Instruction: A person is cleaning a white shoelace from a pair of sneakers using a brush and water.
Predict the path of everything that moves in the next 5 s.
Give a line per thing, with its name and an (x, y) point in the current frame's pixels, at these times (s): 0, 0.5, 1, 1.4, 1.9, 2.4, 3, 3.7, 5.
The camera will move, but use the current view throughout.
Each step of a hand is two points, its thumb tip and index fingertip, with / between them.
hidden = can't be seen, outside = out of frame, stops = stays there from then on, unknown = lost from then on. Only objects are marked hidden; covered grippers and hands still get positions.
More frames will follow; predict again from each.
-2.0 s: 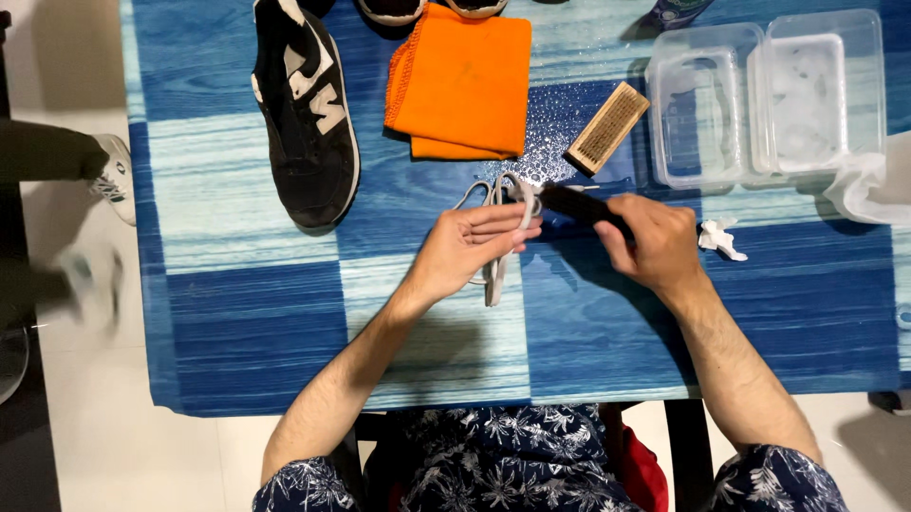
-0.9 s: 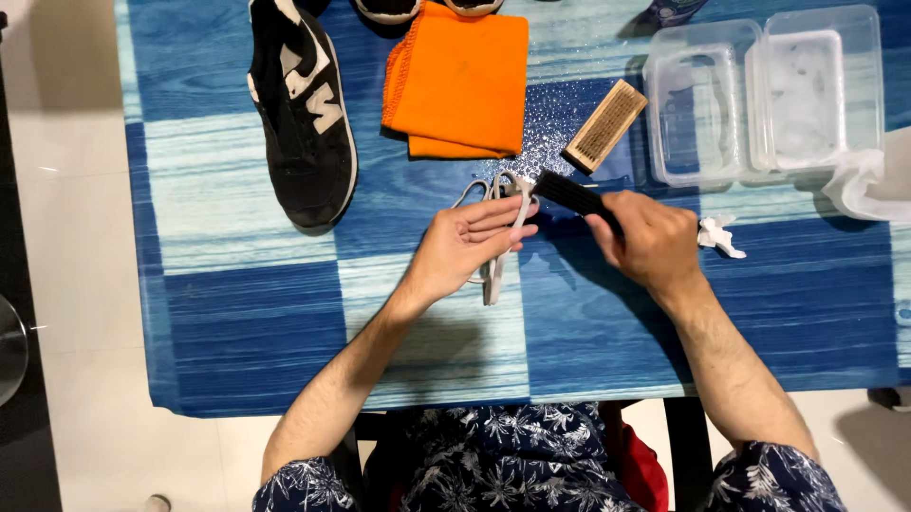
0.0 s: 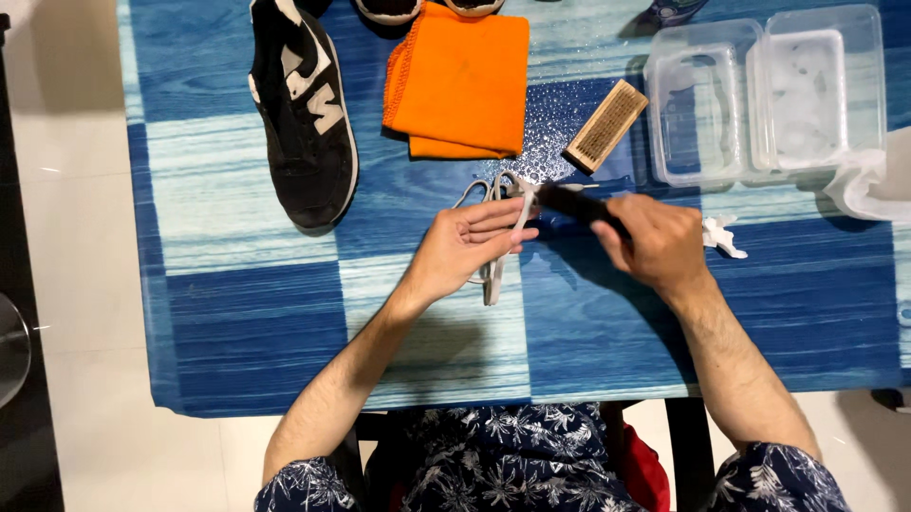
black brush: (585, 209) (573, 212) (564, 231) (576, 207) (570, 211) (566, 224) (577, 207) (599, 193) (578, 210)
right hand: (597, 227)/(608, 209) (586, 228)/(597, 213) (577, 240)/(584, 228) (587, 223)/(599, 208) (581, 226)/(594, 214) (575, 235)/(585, 222) (587, 223)/(599, 209) (609, 216)/(620, 198) (590, 227)/(599, 212)

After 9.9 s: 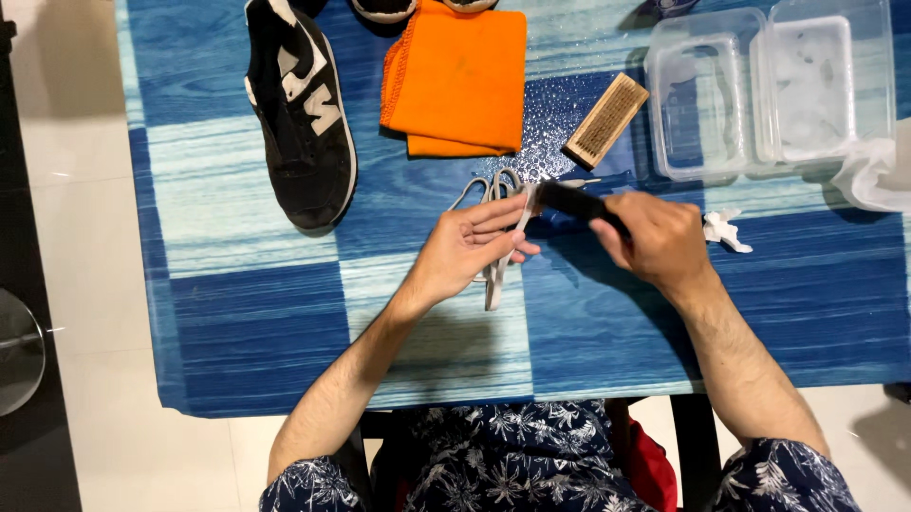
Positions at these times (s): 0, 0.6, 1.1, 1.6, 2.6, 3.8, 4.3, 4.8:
black brush: (584, 206) (578, 217) (581, 199) (568, 213) (565, 226) (575, 201) (571, 203) (571, 210)
right hand: (595, 226)/(606, 207) (591, 232)/(601, 214) (592, 218)/(602, 202) (581, 227)/(591, 211) (580, 236)/(587, 222) (586, 220)/(596, 203) (584, 220)/(596, 207) (583, 225)/(594, 211)

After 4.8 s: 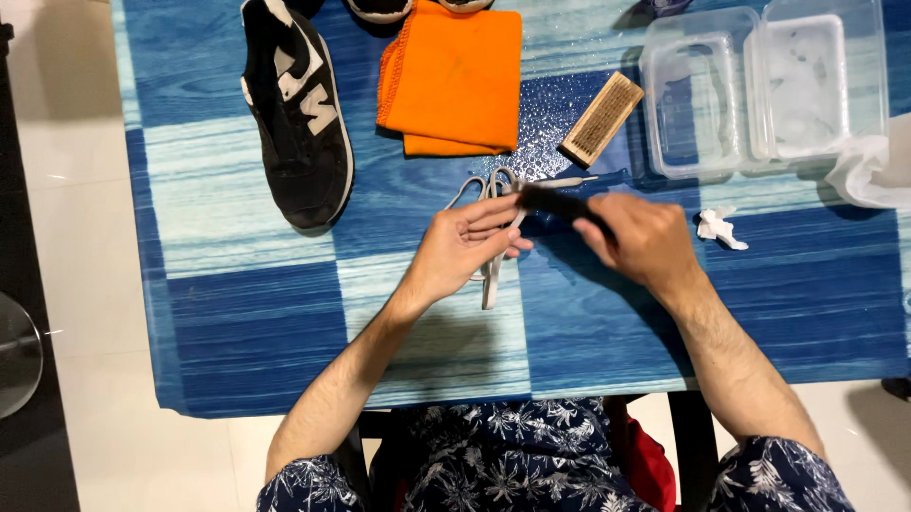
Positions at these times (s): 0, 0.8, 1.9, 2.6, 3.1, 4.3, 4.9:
left hand: (519, 237)/(520, 195) (518, 232)/(524, 194) (502, 211)/(509, 192) (514, 227)/(520, 193) stops

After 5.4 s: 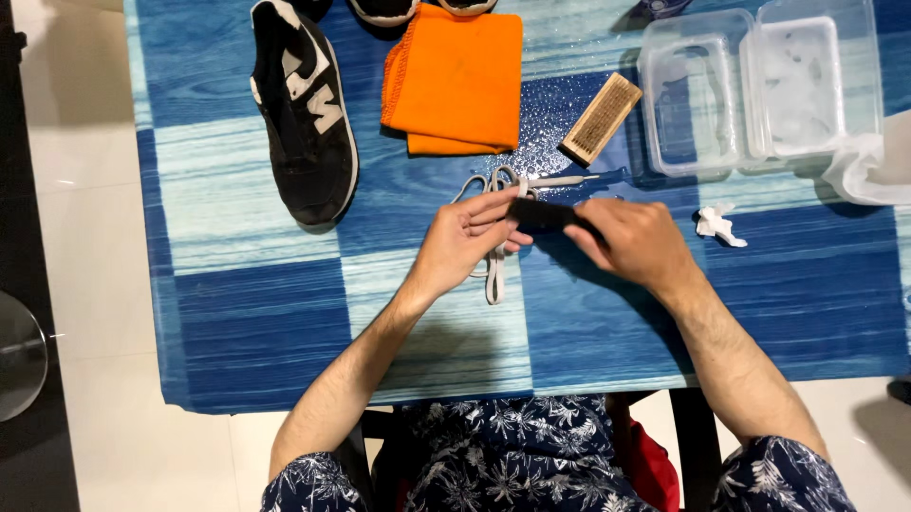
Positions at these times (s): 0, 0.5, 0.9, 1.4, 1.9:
black brush: (557, 218) (560, 221) (563, 199) (558, 206) (555, 220)

